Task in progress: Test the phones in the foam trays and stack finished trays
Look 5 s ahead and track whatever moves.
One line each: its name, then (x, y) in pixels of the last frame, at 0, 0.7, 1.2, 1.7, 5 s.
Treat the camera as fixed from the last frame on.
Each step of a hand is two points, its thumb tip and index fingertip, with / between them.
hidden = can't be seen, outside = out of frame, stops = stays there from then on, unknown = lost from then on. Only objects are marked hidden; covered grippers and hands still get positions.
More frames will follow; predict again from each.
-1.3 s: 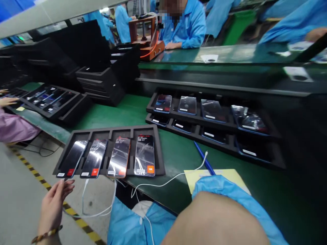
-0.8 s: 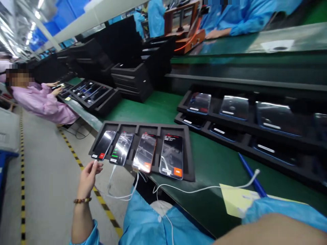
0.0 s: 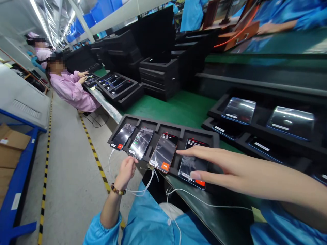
black foam tray of four phones: (159, 149) (159, 149) (159, 149) (159, 148) (316, 120)
bunch of white charging cables: (135, 190) (129, 188) (132, 187) (127, 178) (184, 142)
left hand: (138, 155)/(136, 163) (117, 147)/(113, 153) (118, 146)/(116, 153) (107, 133)/(111, 137) (216, 97)/(205, 108)
right hand: (191, 173)/(176, 153) (196, 139)/(197, 135) (198, 138)/(198, 136) (213, 148)/(216, 149) unknown

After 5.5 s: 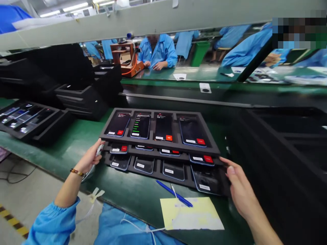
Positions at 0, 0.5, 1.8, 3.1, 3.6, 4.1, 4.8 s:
black foam tray of four phones: (156, 129) (150, 124) stops
black foam tray of four phones: (26, 118) (26, 118) (26, 118) (52, 156) (53, 171) (57, 164) (56, 174)
bunch of white charging cables: (88, 194) (89, 206) outside (66, 235) (77, 238) outside outside
blue-edged smartphone: hidden hidden hidden (19, 167) (53, 165) (59, 157) (61, 164)
left hand: (105, 139)/(105, 145) (109, 158)/(107, 156) (19, 229)/(38, 219) (0, 188)/(20, 193) (43, 187)/(45, 200) (2, 217)/(12, 227) outside/(25, 237)
right hand: (226, 166)/(217, 158) (178, 217)/(179, 207) (114, 221)/(108, 209) (78, 167)/(81, 159) (104, 151)/(100, 150) (86, 159)/(93, 147) (26, 196)/(34, 183)

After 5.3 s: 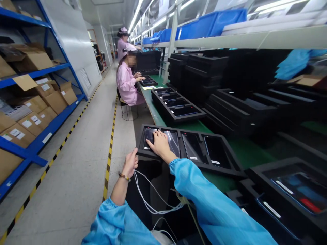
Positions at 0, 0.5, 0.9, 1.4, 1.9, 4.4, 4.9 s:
bunch of white charging cables: (151, 206) (152, 215) (145, 213) (151, 186) (166, 217) hidden (155, 179)
left hand: (139, 146)/(134, 156) (143, 164)/(139, 175) (143, 169)/(143, 179) (148, 185)/(155, 192) (159, 171)/(162, 175) unknown
right hand: (147, 139)/(152, 133) (144, 141)/(147, 141) (141, 155)/(149, 158) (139, 154)/(148, 159) (138, 153)/(150, 157) (160, 158)/(165, 161) (163, 160)/(168, 163)

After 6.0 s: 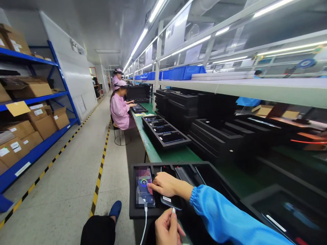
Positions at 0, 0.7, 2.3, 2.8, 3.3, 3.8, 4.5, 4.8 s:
bunch of white charging cables: (145, 226) (144, 233) hidden outside outside outside outside outside
blue-edged smartphone: (185, 176) (185, 176) (195, 190) (189, 187) (180, 179) (173, 186) (181, 186) (184, 186)
left hand: (172, 211)/(181, 216) (175, 209)/(185, 224) unknown
right hand: (147, 186)/(152, 193) (148, 193)/(158, 200) (181, 183)/(190, 170) (181, 182)/(188, 170) (172, 170)/(180, 164) (168, 177)/(178, 178) unknown

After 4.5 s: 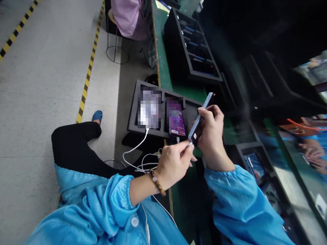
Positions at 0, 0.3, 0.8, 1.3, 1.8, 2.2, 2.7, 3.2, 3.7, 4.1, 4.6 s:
bunch of white charging cables: (141, 161) (141, 160) (154, 165) stops
left hand: (196, 147)/(199, 155) (207, 158)/(208, 158) (171, 132)/(167, 125) (185, 111)/(179, 105) (148, 91)/(148, 84) (138, 90)/(138, 87) (137, 96)/(132, 91) (146, 102)/(145, 90) (182, 106)/(180, 100) (175, 101)/(176, 94) (141, 94)/(139, 86)

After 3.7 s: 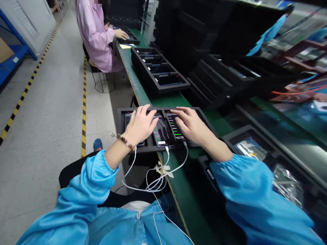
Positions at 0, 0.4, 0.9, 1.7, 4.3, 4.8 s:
left hand: (158, 121)/(156, 115) (148, 120)/(149, 114) (123, 121)/(121, 114) (122, 130)/(119, 122) unknown
right hand: (175, 118)/(168, 112) (185, 133)/(177, 125) (174, 135)/(165, 127) (141, 131)/(135, 124) unknown

